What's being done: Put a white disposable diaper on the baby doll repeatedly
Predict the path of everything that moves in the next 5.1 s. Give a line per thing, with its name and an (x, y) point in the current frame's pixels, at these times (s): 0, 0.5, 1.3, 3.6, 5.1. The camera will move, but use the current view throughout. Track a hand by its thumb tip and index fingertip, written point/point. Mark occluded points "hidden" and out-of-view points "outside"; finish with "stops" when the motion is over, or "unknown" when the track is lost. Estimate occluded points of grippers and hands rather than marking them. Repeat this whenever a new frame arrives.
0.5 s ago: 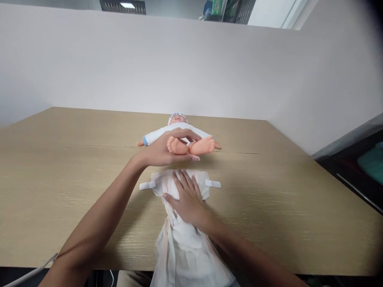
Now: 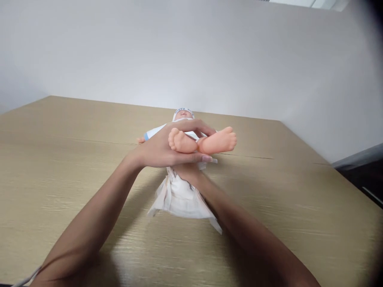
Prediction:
baby doll in white outfit: (183, 141) (183, 142) (185, 150) (186, 156) (186, 156)
white disposable diaper: hidden hidden (185, 185) (186, 160) (189, 165)
left hand: (214, 162)/(215, 140) (209, 172)/(212, 149) (157, 194)/(166, 189) (179, 139)/(176, 149) (189, 149)/(194, 149)

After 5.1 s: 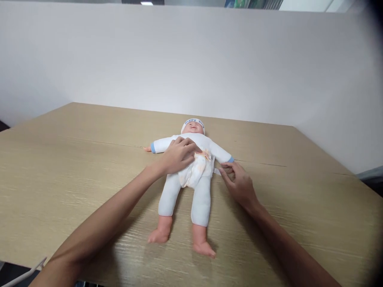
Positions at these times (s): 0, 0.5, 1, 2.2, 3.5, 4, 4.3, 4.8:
left hand: (194, 154)/(199, 153) (212, 168)/(208, 157) (212, 170)/(210, 156) (205, 154)/(213, 148) (163, 163)/(159, 162) (163, 151)/(163, 146) (167, 150)/(166, 146) (185, 155)/(184, 143)
right hand: (220, 168)/(220, 165) (218, 173)/(225, 175) (218, 157)/(223, 166) (214, 159)/(207, 158) (175, 149)/(173, 140) (172, 158)/(174, 165) (171, 154)/(175, 162) (179, 142)/(186, 153)

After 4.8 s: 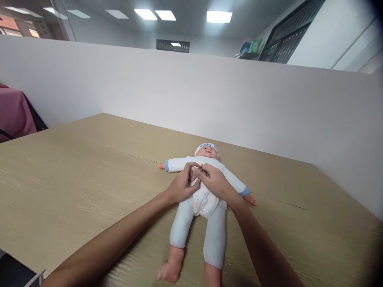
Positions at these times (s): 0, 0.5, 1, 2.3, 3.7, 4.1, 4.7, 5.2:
left hand: (200, 180)/(200, 168) (200, 187)/(192, 167) (199, 186)/(195, 168) (202, 219)/(188, 212) (197, 211)/(188, 198) (199, 214)/(191, 201) (199, 209)/(194, 203) (198, 206)/(197, 201)
right hand: (196, 166)/(202, 178) (197, 171)/(201, 178) (199, 173)/(204, 178) (209, 219)/(213, 223) (211, 217)/(220, 215) (209, 218)/(212, 217) (211, 214)/(212, 219) (212, 214)/(212, 217)

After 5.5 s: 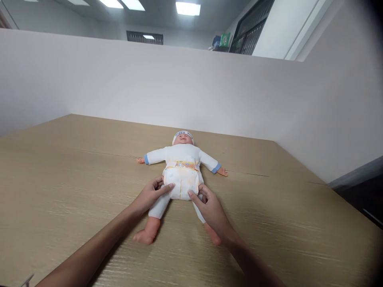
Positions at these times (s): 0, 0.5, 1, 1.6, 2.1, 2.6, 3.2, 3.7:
left hand: (175, 184)/(175, 183) (175, 184)/(174, 183) (177, 186)/(177, 185) (175, 184)/(176, 183) (171, 181)/(171, 181) (162, 176)/(162, 171) (152, 160)/(155, 166) (161, 161)/(154, 154)
right hand: (190, 189)/(191, 195) (186, 192)/(188, 196) (187, 192)/(187, 196) (186, 192)/(187, 190) (191, 191)/(195, 193) (204, 185)/(206, 181) (213, 169)/(215, 163) (208, 167)/(210, 163)

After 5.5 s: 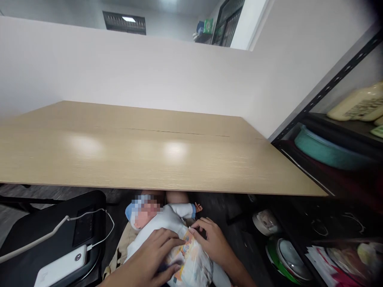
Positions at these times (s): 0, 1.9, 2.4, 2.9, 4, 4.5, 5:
baby doll in white outfit: (177, 249) (168, 239) (162, 238) (158, 243) stops
white disposable diaper: (189, 261) hidden (193, 225) (181, 211) (190, 220) stops
left hand: (177, 267)/(186, 246) (204, 265)/(211, 242) (188, 275)/(205, 249) (192, 268)/(202, 256) (190, 265)/(195, 261) (187, 260)/(197, 261) (189, 265)/(197, 266)

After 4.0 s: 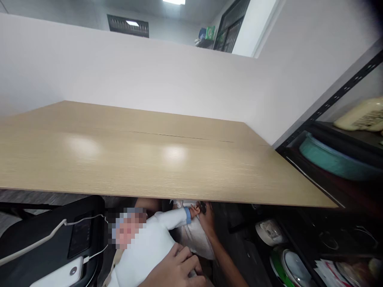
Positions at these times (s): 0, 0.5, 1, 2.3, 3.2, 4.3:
baby doll in white outfit: (160, 261) (161, 262) (160, 262) (167, 257) (178, 201) (175, 140)
left hand: (197, 286)/(203, 282) (193, 280)/(204, 282) (196, 286)/outside (116, 261)/(129, 219) (151, 177)/(145, 171) (159, 132)/(152, 129)

